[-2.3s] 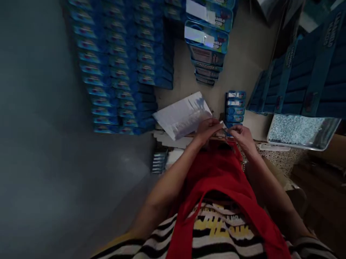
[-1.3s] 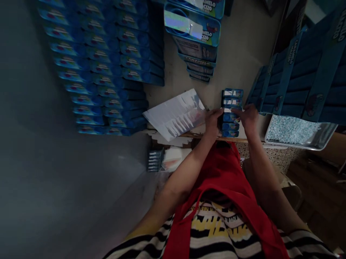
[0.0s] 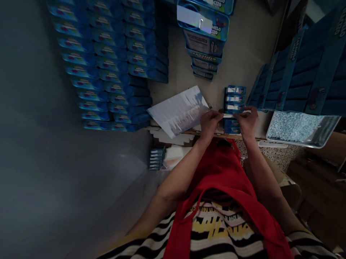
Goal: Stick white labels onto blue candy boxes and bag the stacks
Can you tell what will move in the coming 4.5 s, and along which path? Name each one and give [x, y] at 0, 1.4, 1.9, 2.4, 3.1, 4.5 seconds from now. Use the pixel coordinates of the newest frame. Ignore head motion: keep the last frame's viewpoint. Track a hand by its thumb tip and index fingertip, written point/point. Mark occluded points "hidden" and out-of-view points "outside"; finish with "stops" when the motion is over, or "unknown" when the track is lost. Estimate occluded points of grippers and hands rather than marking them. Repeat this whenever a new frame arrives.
white label sheet: [179, 112] [180, 135] [180, 112] [178, 114] stops
white label strip: hidden hidden [204, 127] [224, 132] [228, 124] [231, 123]
left hand: [223, 113]/[220, 116] [182, 110]/[184, 112] [185, 100]/[185, 97] [220, 127]/[217, 128] unknown
right hand: [236, 112]/[242, 109] [194, 118]/[188, 113] [204, 126]/[207, 127] [230, 129]/[230, 132] [233, 121]/[243, 123] [234, 127]/[244, 128]

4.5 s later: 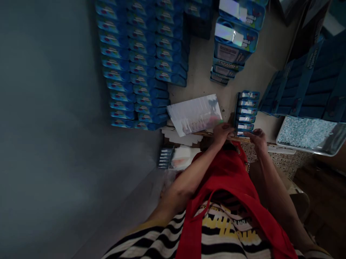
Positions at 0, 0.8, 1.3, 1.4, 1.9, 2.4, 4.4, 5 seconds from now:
white label sheet: [195, 115] [198, 128] [198, 128] [199, 124] [207, 120] stops
white label strip: hidden hidden hidden hidden [293, 135] outside outside outside
left hand: [233, 126]/[230, 129] [210, 105]/[212, 106] [207, 108]/[209, 109] [206, 104]/[208, 105] [284, 140]/[270, 125] outside unknown
right hand: [245, 131]/[255, 132] [217, 110]/[211, 101] [217, 122]/[213, 118] [218, 125]/[218, 125] [311, 137]/[303, 138] outside outside outside

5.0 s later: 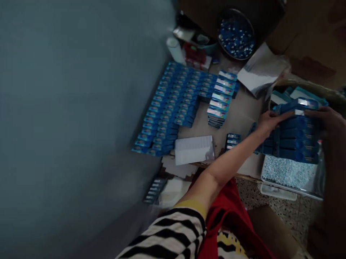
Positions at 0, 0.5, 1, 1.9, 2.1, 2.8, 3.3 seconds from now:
white label sheet: [194, 150] [193, 149] [191, 151] [195, 154] [189, 158] [193, 164] [189, 164]
left hand: [289, 112]/[278, 120] [189, 149]/[189, 144] [182, 157]/[177, 154] [186, 159]/[186, 153] [183, 155]/[181, 154] [186, 155]/[184, 156] [172, 150]/[173, 150]
right hand: [300, 105]/[312, 111] [211, 163]/[212, 158] [208, 153]/[212, 147] [213, 156]/[216, 148] [214, 153]/[215, 153] [208, 150]/[209, 152] [210, 145]/[214, 144]

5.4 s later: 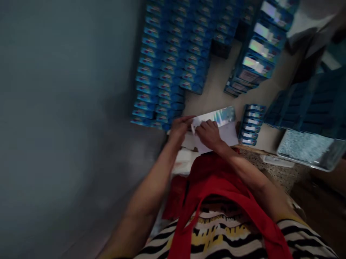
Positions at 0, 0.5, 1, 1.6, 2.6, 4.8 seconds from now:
white label sheet: [216, 129] [218, 120] [218, 120] [218, 120] [218, 120] [221, 120]
white label strip: hidden [257, 137] [297, 142] outside outside outside
white label strip: hidden hidden [297, 165] outside outside outside
left hand: [195, 119]/[196, 117] [256, 121]/[250, 121] [303, 137]/[281, 138] outside/[344, 139] outside/[333, 94] [232, 96]/[234, 92]
right hand: [197, 130]/[198, 131] [271, 143]/[268, 145] [310, 151]/[300, 151] outside outside unknown

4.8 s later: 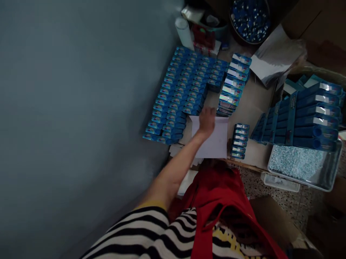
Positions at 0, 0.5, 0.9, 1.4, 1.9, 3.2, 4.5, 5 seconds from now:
white label sheet: [211, 137] [205, 140] [206, 147] [204, 146] [206, 151] [207, 137] [212, 136] [212, 136]
white label strip: hidden hidden hidden hidden hidden [215, 142] [312, 146] [313, 134]
white label strip: hidden hidden hidden hidden hidden hidden [321, 167] [324, 150]
left hand: [218, 119]/[220, 116] [202, 125]/[205, 122] [201, 140]/[202, 143] [197, 129]/[196, 131] unknown

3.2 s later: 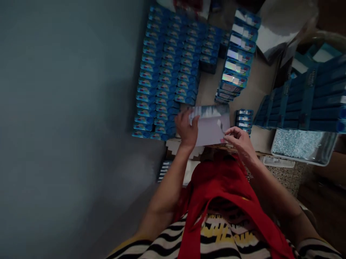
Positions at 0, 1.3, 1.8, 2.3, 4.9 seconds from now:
stack of blue candy boxes: [327, 96] [327, 96] [327, 96] [327, 96] [258, 128]
white label strip: outside outside outside outside [259, 107]
white label strip: outside outside outside outside [256, 115]
white label strip: outside outside outside outside [255, 124]
white label strip: outside outside outside outside [255, 132]
white label strip: [223, 132] [341, 130] [339, 115] outside [253, 141]
white label strip: hidden [345, 151] outside outside [252, 148]
left hand: [200, 113]/[196, 112] [328, 130]/[321, 119] [331, 114]/[325, 103] [309, 112]/[295, 105] [254, 130]/[246, 115]
right hand: [223, 136]/[225, 134] outside [343, 112]/[345, 117] outside [260, 133]/[261, 120]

